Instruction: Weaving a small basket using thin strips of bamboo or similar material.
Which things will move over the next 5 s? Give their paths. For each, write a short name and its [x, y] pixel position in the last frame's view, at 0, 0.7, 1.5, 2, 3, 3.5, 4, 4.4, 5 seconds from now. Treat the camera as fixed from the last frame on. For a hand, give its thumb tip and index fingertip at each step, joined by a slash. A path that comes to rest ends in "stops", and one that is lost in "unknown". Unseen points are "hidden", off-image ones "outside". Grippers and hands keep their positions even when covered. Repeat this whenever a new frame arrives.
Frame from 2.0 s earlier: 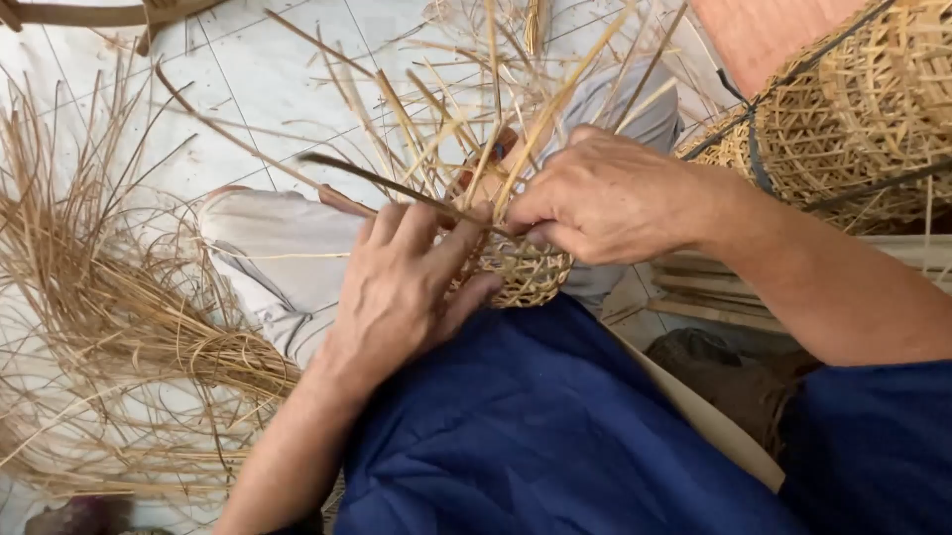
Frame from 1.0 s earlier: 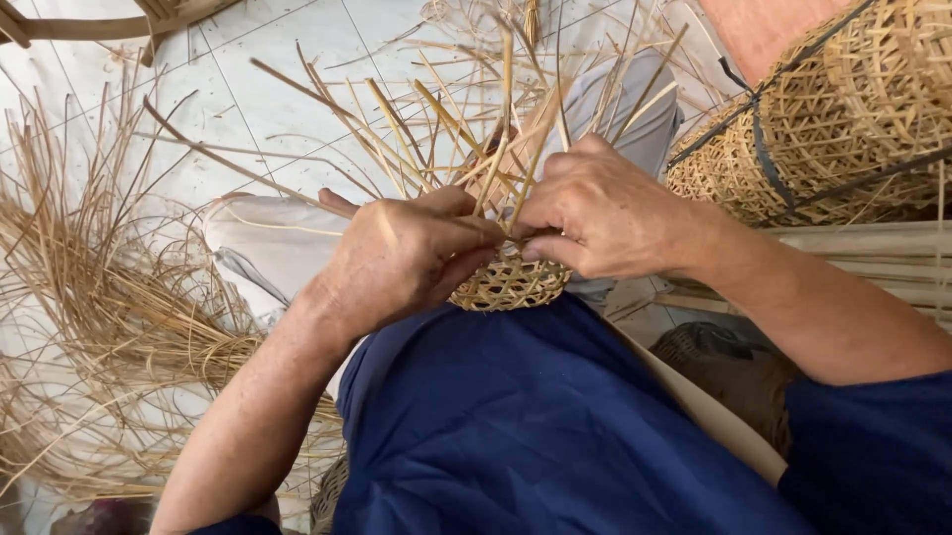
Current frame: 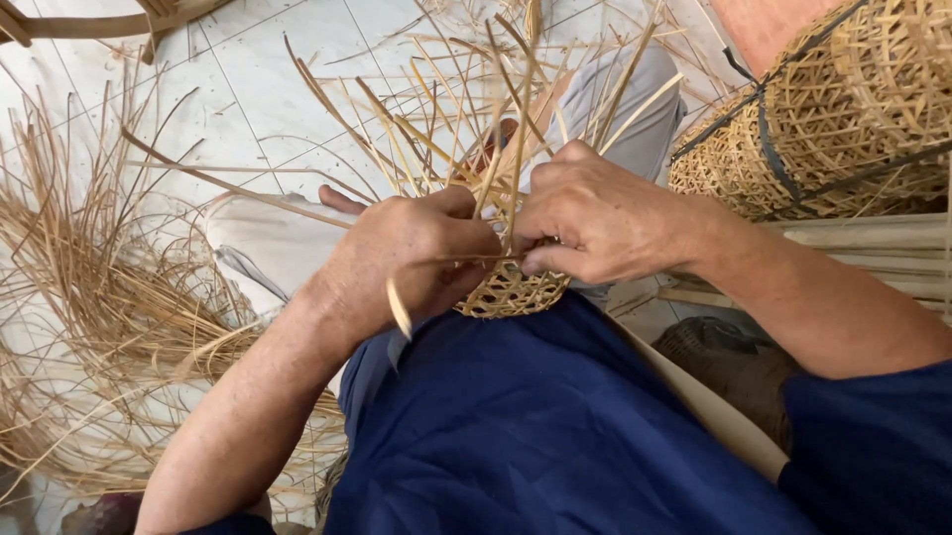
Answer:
small partly woven bamboo basket: [509, 270] [511, 263] [512, 250] [506, 256] [521, 261] [510, 256] stops
left hand: [489, 256]/[483, 262] [491, 251]/[500, 239] [481, 246]/[486, 237] [490, 247]/[492, 231] [513, 261]/[518, 254] [503, 243]/[504, 236] [507, 276]/[476, 233] [522, 278]/[509, 235] [524, 276]/[503, 222]
right hand: [525, 274]/[531, 263] [531, 251]/[513, 249] [589, 119]/[585, 123] [536, 222]/[511, 205] [511, 214]/[501, 191] [565, 271]/[534, 258] [520, 281]/[505, 215] [536, 274]/[537, 233] [519, 236]/[512, 244]

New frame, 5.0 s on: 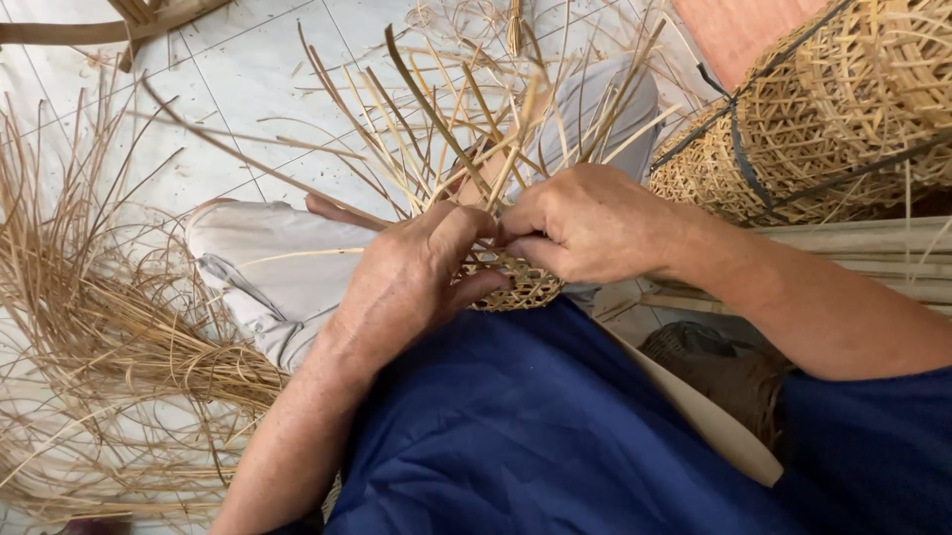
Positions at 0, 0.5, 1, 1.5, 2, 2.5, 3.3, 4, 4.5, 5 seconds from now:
small partly woven bamboo basket: [503, 265] [494, 259] [503, 270] [494, 273] [501, 271] [492, 258] [493, 262] [505, 257] [520, 254] [531, 256]
left hand: [516, 281]/[495, 229] [413, 270]/[430, 240] [479, 247]/[498, 213] [428, 235]/[422, 249] [460, 277]/[432, 270] [372, 327]/[396, 331] [313, 403]/[413, 338] [501, 314]/[491, 225] [510, 283]/[519, 226] [495, 256]/[531, 231]
right hand: [510, 243]/[503, 250] [505, 239]/[510, 255] [497, 251]/[519, 255] [489, 258]/[481, 261] [504, 256]/[499, 264] [510, 242]/[510, 265] [522, 251]/[494, 262] [523, 290]/[531, 241] [535, 282]/[548, 240] [537, 255]/[543, 235]

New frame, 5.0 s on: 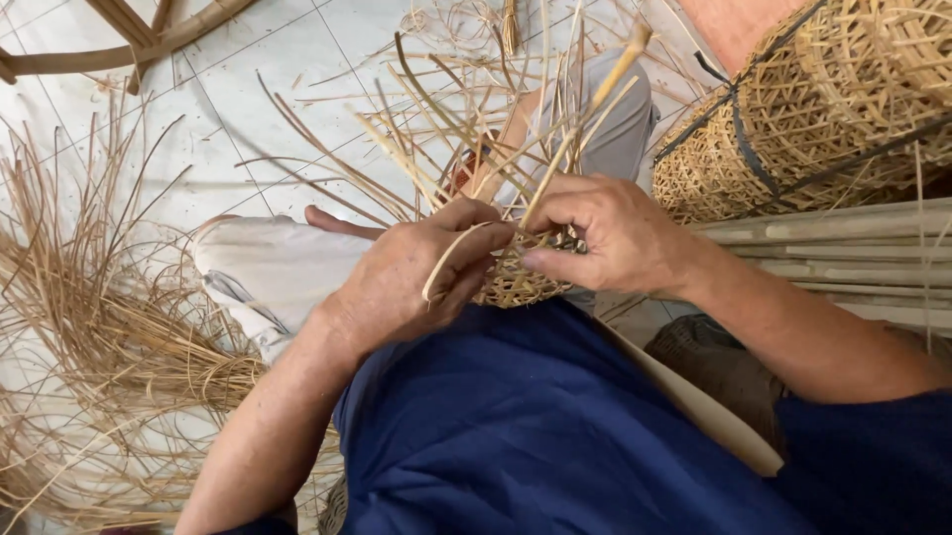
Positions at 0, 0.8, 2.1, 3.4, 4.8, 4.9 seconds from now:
small partly woven bamboo basket: [518, 260] [508, 264] [510, 271] [493, 270] [502, 255] [508, 257]
left hand: [481, 262]/[516, 235] [461, 288]/[508, 236] [501, 274]/[502, 252] [477, 265]/[474, 259] [469, 297]/[458, 285] [444, 268]/[451, 247]
right hand: [524, 259]/[530, 238] [514, 263]/[524, 249] [483, 222]/[504, 206] [506, 205]/[515, 236] [503, 234]/[500, 250] [500, 237]/[498, 253]

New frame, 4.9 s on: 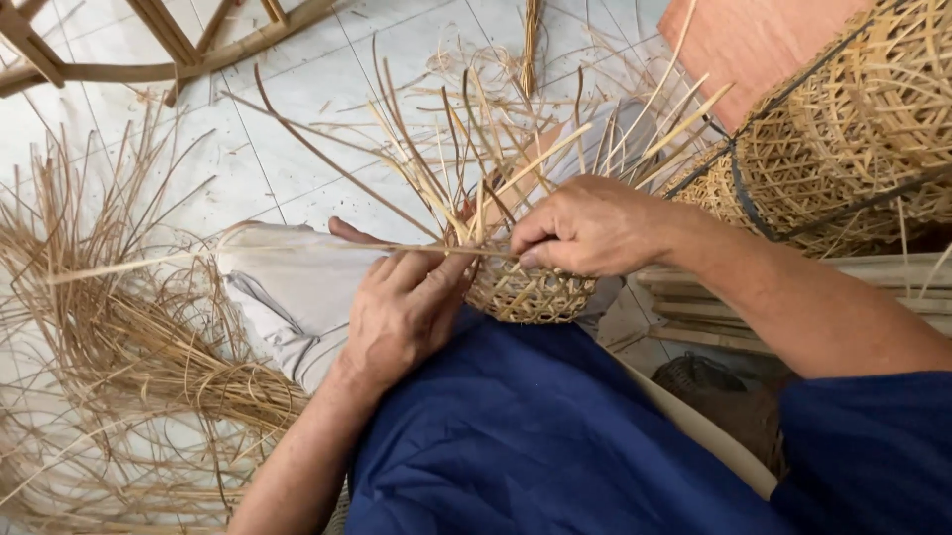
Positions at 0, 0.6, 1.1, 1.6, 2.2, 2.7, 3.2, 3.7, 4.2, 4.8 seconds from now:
small partly woven bamboo basket: [525, 272] [517, 275] [518, 277] [514, 279] [517, 279] [520, 280] [507, 277] stops
left hand: [466, 277]/[475, 257] [480, 253]/[456, 246] [478, 253]/[468, 242] [401, 306]/[408, 299] [398, 355]/[396, 347] [477, 288]/[467, 256] [469, 266]/[470, 256] [464, 274]/[460, 261] [470, 280]/[474, 272] [480, 280]/[478, 271]
right hand: [519, 253]/[514, 268] [505, 255]/[501, 264] [505, 261]/[503, 265] [510, 269]/[485, 273] [520, 273]/[504, 275] [522, 264]/[509, 276] [502, 272]/[516, 282] [492, 291]/[513, 283] [493, 294]/[505, 283] [474, 275]/[502, 267]

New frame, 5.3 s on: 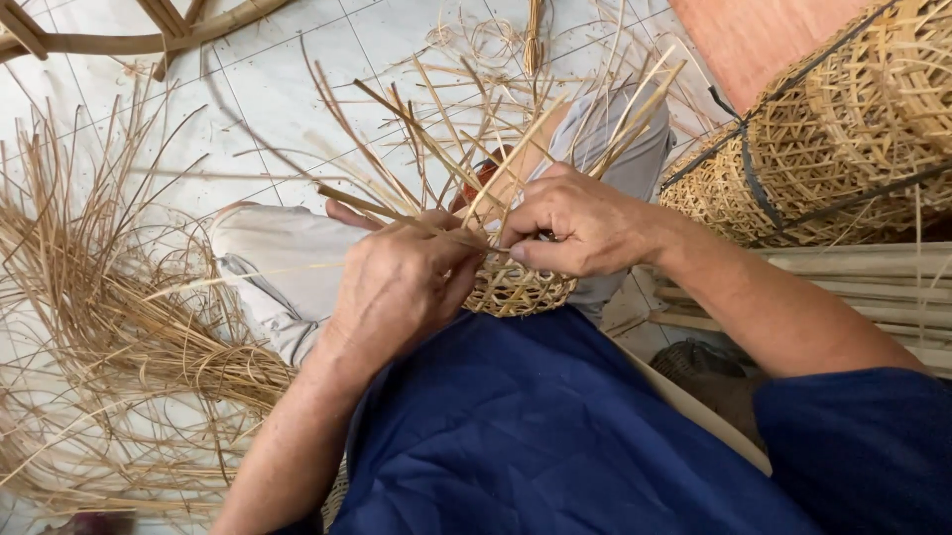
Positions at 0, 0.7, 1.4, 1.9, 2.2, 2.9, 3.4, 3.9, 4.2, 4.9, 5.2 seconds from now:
small partly woven bamboo basket: [513, 269] [512, 261] [514, 266] [505, 264] [506, 266] [506, 263] [509, 263] [508, 267] [513, 273] [511, 250] [502, 246]
left hand: [486, 256]/[474, 263] [487, 250]/[489, 246] [491, 248]/[481, 255] [485, 243]/[482, 253] [494, 243]/[484, 255] [482, 258]/[481, 250] [488, 253]/[493, 243] [481, 262]/[478, 262] [500, 270]/[492, 273] [484, 247]/[486, 244] [491, 228]/[484, 233]
right hand: [498, 254]/[531, 262] [497, 241]/[501, 240] [464, 244]/[465, 216] [524, 237]/[519, 192] [498, 236]/[479, 217] [499, 237]/[487, 232] [526, 304]/[503, 309] [501, 225]/[490, 240] [518, 231]/[494, 255] [532, 304]/[554, 200] [547, 290]/[556, 214]

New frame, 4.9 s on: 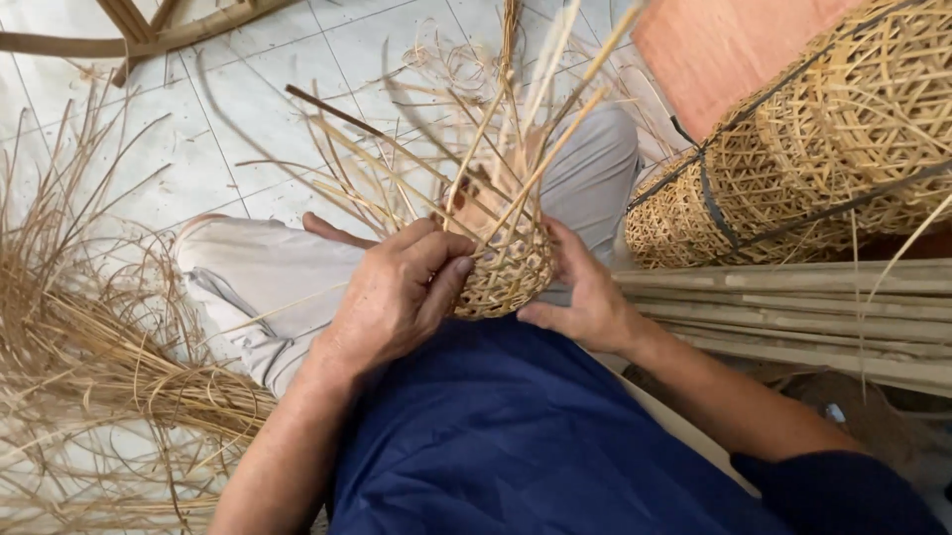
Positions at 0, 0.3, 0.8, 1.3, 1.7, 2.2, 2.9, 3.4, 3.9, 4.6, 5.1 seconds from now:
small partly woven bamboo basket: [497, 263] [490, 258] [486, 267] [483, 268] [481, 270] [462, 274] [462, 277] [445, 284] [446, 287] [446, 286] [453, 284]
left hand: [474, 259]/[475, 256] [480, 240]/[472, 246] [489, 245]/[470, 250] [461, 258]/[463, 234] [463, 248]/[493, 205] [386, 281]/[397, 239] [409, 262]/[409, 253] [449, 239]/[434, 234] [395, 261]/[361, 262] [364, 281]/[385, 264] [287, 352]/[298, 335]
right hand: [515, 316]/[537, 216] [530, 303]/[538, 229] [499, 247]/[478, 228] [506, 241]/[492, 240] [493, 241]/[493, 247] [474, 256]/[478, 270] [461, 249]/[458, 263] [449, 273]/[450, 273] [437, 275]/[467, 282] [463, 273]/[451, 279] [470, 277]/[436, 283]

